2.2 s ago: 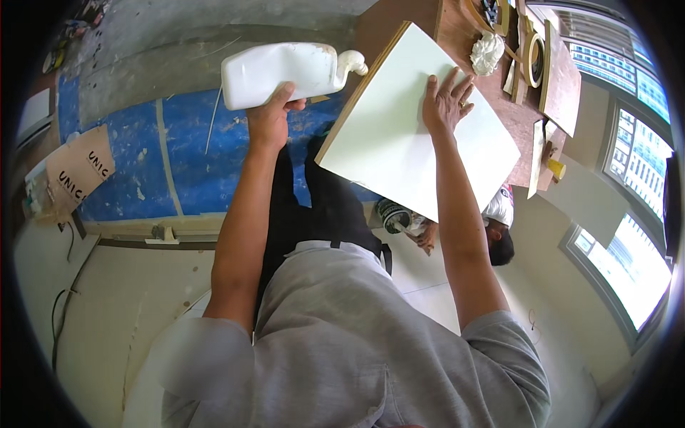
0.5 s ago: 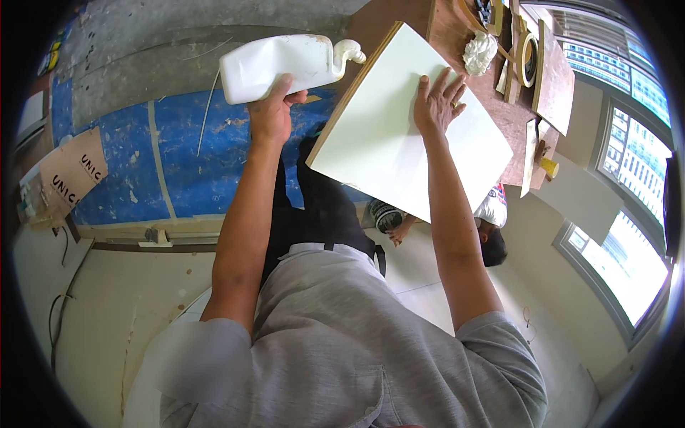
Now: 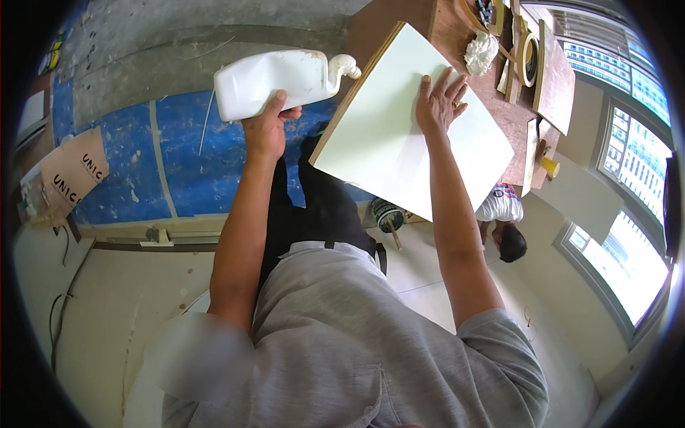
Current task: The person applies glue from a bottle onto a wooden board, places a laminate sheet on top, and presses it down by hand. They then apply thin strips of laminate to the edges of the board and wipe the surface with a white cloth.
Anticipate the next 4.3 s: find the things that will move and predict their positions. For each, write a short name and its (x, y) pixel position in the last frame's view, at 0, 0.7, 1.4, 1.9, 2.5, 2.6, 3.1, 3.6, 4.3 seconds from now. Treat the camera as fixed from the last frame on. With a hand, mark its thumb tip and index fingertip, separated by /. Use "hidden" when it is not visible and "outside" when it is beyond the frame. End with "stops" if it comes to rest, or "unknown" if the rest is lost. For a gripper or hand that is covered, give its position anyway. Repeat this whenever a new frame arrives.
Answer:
white plastic glue bottle: (279, 83) (286, 73) (286, 74) (267, 102) (252, 139) (253, 134) (253, 117) (263, 111) (257, 127)
left hand: (283, 90)/(277, 78) (291, 80)/(284, 68) (289, 84)/(284, 71) (270, 115)/(266, 101) (257, 145)/(253, 126) (257, 147)/(253, 127) (257, 127)/(249, 110) (264, 123)/(255, 104) (261, 135)/(256, 117)

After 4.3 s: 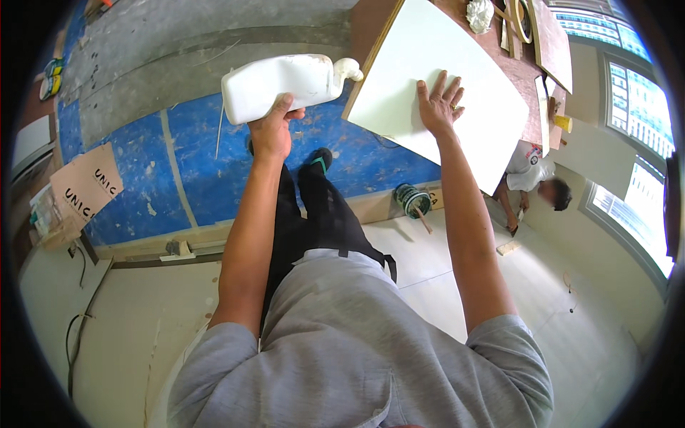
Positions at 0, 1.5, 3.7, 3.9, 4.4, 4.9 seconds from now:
white plastic glue bottle: (285, 87) (285, 76) (297, 54) (296, 52) (298, 51) (304, 41)
left hand: (290, 93)/(281, 80) (288, 83)/(282, 72) (301, 61)/(292, 49) (301, 56)/(292, 45) (302, 57)/(293, 46) (310, 47)/(300, 36)

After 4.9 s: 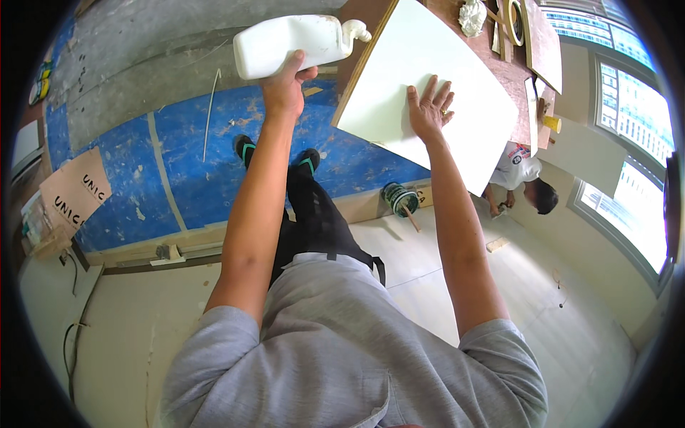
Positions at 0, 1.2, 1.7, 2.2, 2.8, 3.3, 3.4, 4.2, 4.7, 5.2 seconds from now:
white plastic glue bottle: (295, 46) (275, 78) (269, 100) (268, 105) (269, 101) (265, 115) (266, 107) (263, 122) (270, 103) (270, 103)
left hand: (301, 52)/(291, 40) (280, 84)/(272, 71) (272, 109)/(264, 95) (271, 111)/(264, 97) (273, 109)/(265, 95) (266, 123)/(262, 110) (269, 116)/(265, 103) (265, 130)/(260, 115) (272, 112)/(267, 99) (273, 111)/(265, 99)

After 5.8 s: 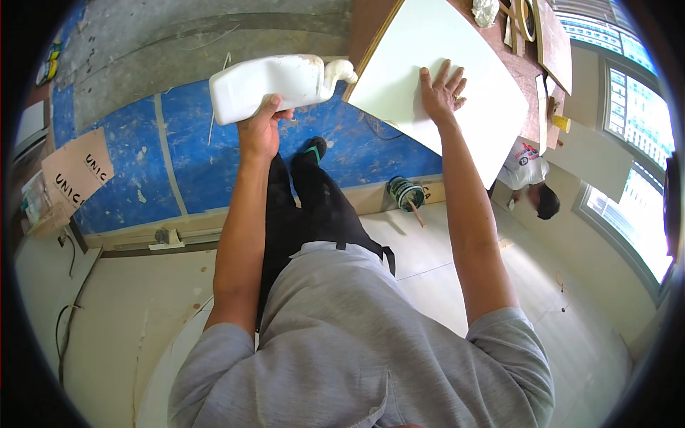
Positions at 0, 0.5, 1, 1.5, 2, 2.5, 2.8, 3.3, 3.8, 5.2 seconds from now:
white plastic glue bottle: (275, 87) (276, 81) (279, 82) (272, 97) (273, 92) (279, 81) (267, 103) (267, 107) stops
left hand: (278, 92)/(273, 78) (283, 89)/(277, 75) (280, 89)/(275, 79) (272, 103)/(270, 91) (276, 98)/(272, 87) (280, 88)/(277, 76) (267, 111)/(265, 97) (267, 114)/(267, 103) stops

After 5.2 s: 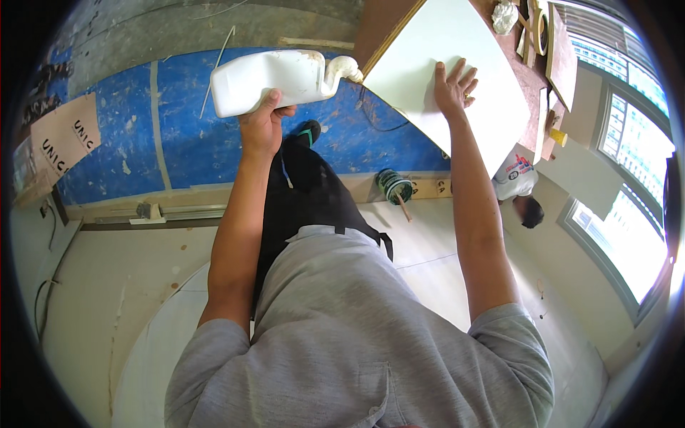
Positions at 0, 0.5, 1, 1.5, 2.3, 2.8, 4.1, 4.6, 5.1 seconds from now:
white plastic glue bottle: (277, 81) (277, 80) (278, 80) (274, 84) (277, 79) (277, 78) (287, 61) (278, 66) (281, 63)
left hand: (276, 88)/(276, 77) (278, 88)/(276, 77) (278, 87)/(276, 76) (274, 91)/(273, 79) (277, 86)/(274, 75) (277, 84)/(275, 73) (292, 65)/(289, 54) (288, 69)/(283, 56) (288, 67)/(283, 53)

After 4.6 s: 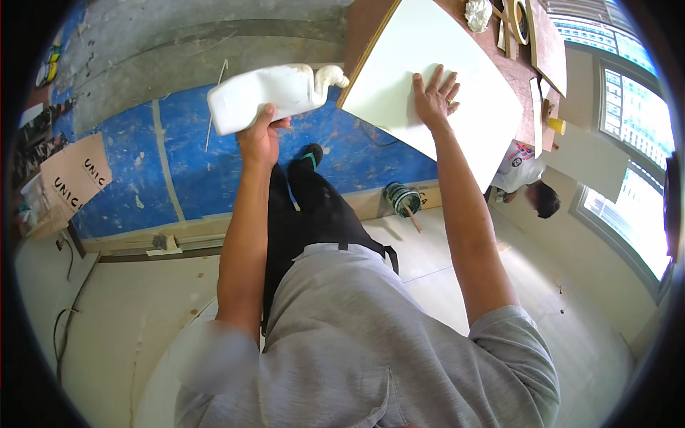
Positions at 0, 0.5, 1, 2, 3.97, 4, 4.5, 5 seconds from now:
white plastic glue bottle: (270, 96) (272, 93) (289, 64) (337, 4) (543, 78) stops
left hand: (273, 103)/(267, 90) (273, 101)/(267, 87) (290, 68)/(283, 57) (341, 12)/(377, 28) (281, 160)/(275, 165) (281, 160)/(275, 164) (466, 55)/(476, 45) (463, 48)/(469, 44)

